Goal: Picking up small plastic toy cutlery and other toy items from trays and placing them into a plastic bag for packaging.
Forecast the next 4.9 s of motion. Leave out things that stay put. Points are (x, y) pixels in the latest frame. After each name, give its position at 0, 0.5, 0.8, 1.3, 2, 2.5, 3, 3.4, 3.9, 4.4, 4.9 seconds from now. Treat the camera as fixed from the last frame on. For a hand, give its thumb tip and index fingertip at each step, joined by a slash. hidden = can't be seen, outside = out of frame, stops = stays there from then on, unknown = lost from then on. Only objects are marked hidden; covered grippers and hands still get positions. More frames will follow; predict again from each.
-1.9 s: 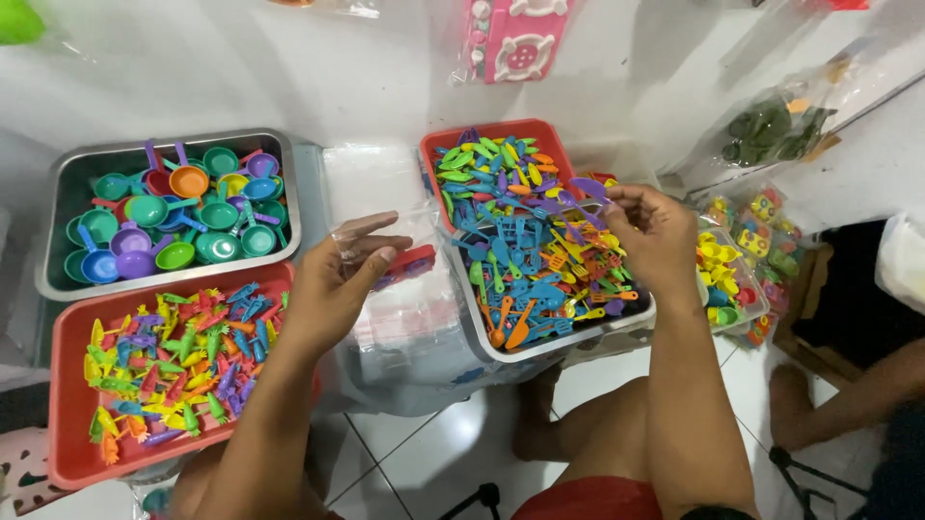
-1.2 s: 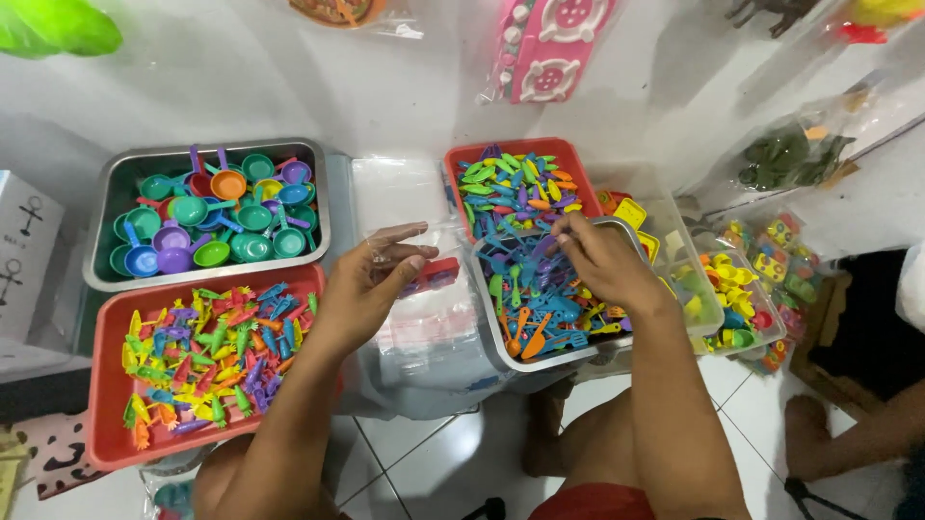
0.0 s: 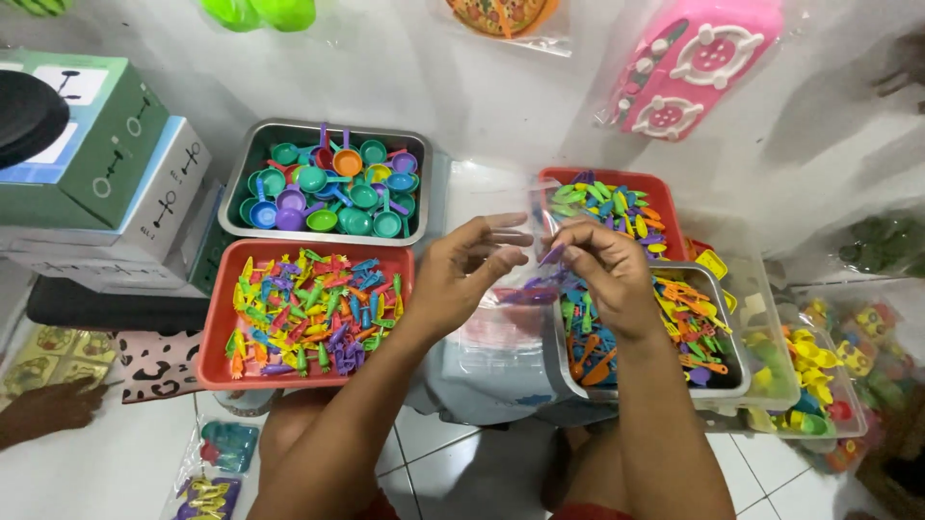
clear plastic bag with red toy stove: (509, 248) (499, 242) (508, 236) (488, 243) (485, 286) (494, 283) (508, 289) (501, 292) (502, 292) (484, 287) (491, 281)
purple toy cutlery set: (546, 272) (598, 238) (578, 256) (576, 247) (571, 203) (580, 220) (571, 236) (550, 252) (524, 259) (509, 241) (515, 251)
left hand: (518, 250)/(524, 222) (488, 222)/(498, 206) (497, 227)/(504, 210) (492, 232)/(505, 221) (498, 250)/(503, 228) (521, 264)/(518, 231) (530, 273)/(528, 232) (526, 273)/(529, 232) (523, 257)/(525, 238) (493, 231)/(497, 212) (492, 230)/(500, 207)
right hand: (564, 252)/(553, 253) (638, 220)/(632, 210) (606, 229)/(617, 199) (607, 223)/(607, 206) (594, 166)/(609, 137) (617, 195)/(630, 176) (596, 203)/(603, 186) (558, 220)/(565, 199) (530, 240)/(538, 188) (536, 249)/(537, 221) (540, 240)/(540, 226)

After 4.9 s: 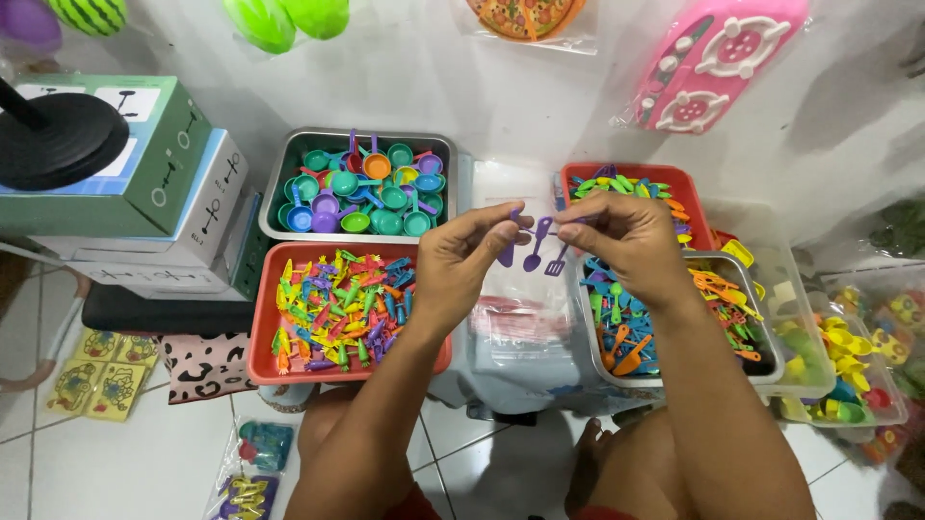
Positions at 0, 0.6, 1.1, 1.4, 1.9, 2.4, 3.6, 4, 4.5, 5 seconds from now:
clear plastic bag with red toy stove: (515, 274) (516, 278) (525, 258) (551, 264) (555, 260) (558, 251) (567, 230) (575, 219) (572, 214) (577, 212)
purple toy cutlery set: (536, 244) (525, 251) (559, 234) (582, 220) (566, 235) (562, 241) (553, 237) (549, 252) (540, 251) (541, 253)
left hand: (515, 225)/(521, 203) (509, 222)/(515, 209) (541, 294)/(518, 185) (551, 283)/(558, 264) (546, 281)/(549, 256) (546, 284)/(548, 263) (536, 287)/(543, 260) (540, 294)/(545, 262) stops
right hand: (560, 233)/(560, 220) (536, 260)/(535, 208) (568, 240)/(575, 215) (617, 204)/(618, 190) (585, 223)/(590, 207) (588, 217)/(592, 207) (595, 225)/(594, 212) (599, 219)/(598, 200) (569, 247)/(578, 225) (562, 235)/(568, 215)

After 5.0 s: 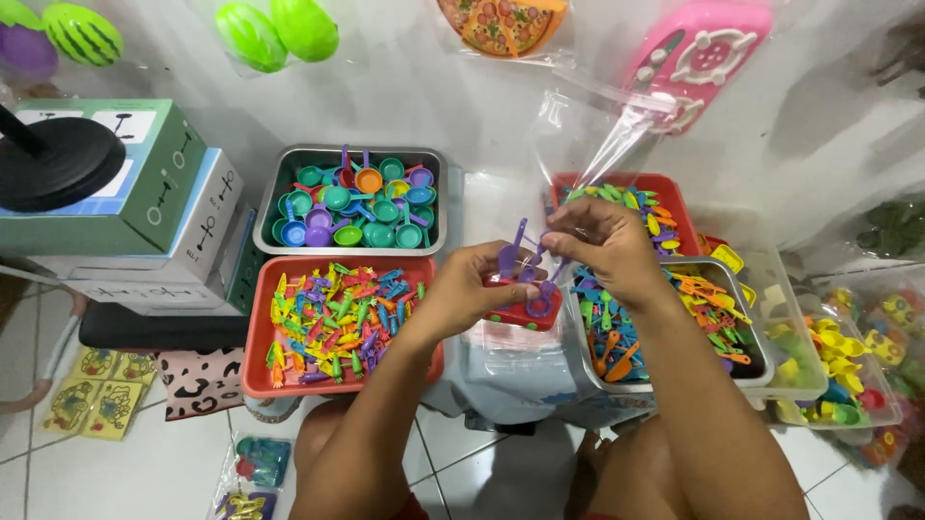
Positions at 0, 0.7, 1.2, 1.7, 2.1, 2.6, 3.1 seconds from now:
purple toy cutlery set: (530, 260) (531, 267) (541, 278) stops
left hand: (532, 300)/(535, 265) (533, 307)/(536, 267) (529, 314)/(540, 267) (520, 314)/(537, 267) (525, 313)/(541, 266) (527, 281)/(541, 262) (521, 266)/(537, 260)

